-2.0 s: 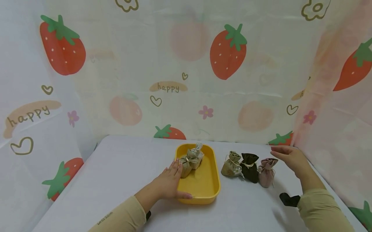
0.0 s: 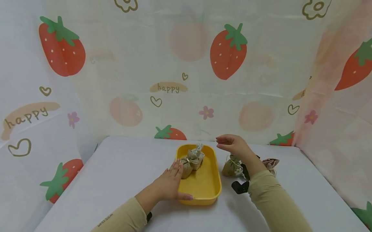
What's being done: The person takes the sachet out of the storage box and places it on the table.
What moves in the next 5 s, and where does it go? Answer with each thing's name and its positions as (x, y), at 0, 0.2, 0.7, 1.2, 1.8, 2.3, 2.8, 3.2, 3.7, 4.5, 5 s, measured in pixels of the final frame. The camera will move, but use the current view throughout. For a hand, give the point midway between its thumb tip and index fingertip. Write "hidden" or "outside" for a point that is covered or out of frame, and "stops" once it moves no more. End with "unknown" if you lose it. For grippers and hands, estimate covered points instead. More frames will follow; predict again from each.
right hand: (212, 141) (207, 140) (199, 142) (194, 145) (190, 153) (187, 155) (186, 156) (186, 159) (186, 162) (186, 158) (188, 153)

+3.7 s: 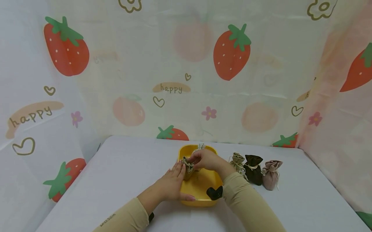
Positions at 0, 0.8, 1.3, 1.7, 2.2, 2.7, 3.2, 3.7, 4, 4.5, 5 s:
khaki drawstring sachet: (188, 169) (188, 169) (191, 171) (193, 166) (196, 160) (198, 161) (204, 162) (218, 163) (229, 165) (239, 170) (237, 178)
right hand: (188, 162) (188, 158) (190, 153) (193, 149) (196, 144) (198, 144) (204, 144) (218, 145) (228, 147) (237, 153) (236, 161)

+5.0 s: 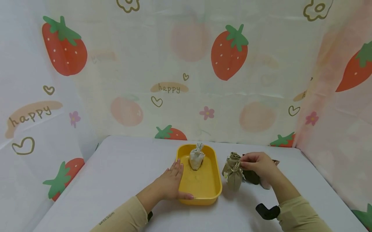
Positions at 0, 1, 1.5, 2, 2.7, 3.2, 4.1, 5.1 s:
khaki drawstring sachet: (234, 177) (232, 185) stops
right hand: (233, 160) (232, 167) (234, 165) (236, 163) (228, 153) (216, 146) (204, 140) (197, 143)

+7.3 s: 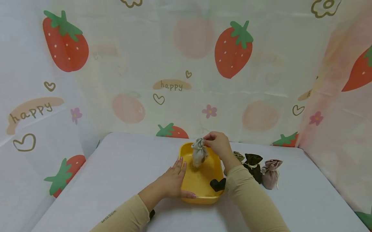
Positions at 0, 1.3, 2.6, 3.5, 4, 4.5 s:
off-white drawstring sachet: (199, 154) (232, 154) (266, 177) (254, 189) stops
right hand: (200, 139) (231, 136) (265, 156) (253, 168) stops

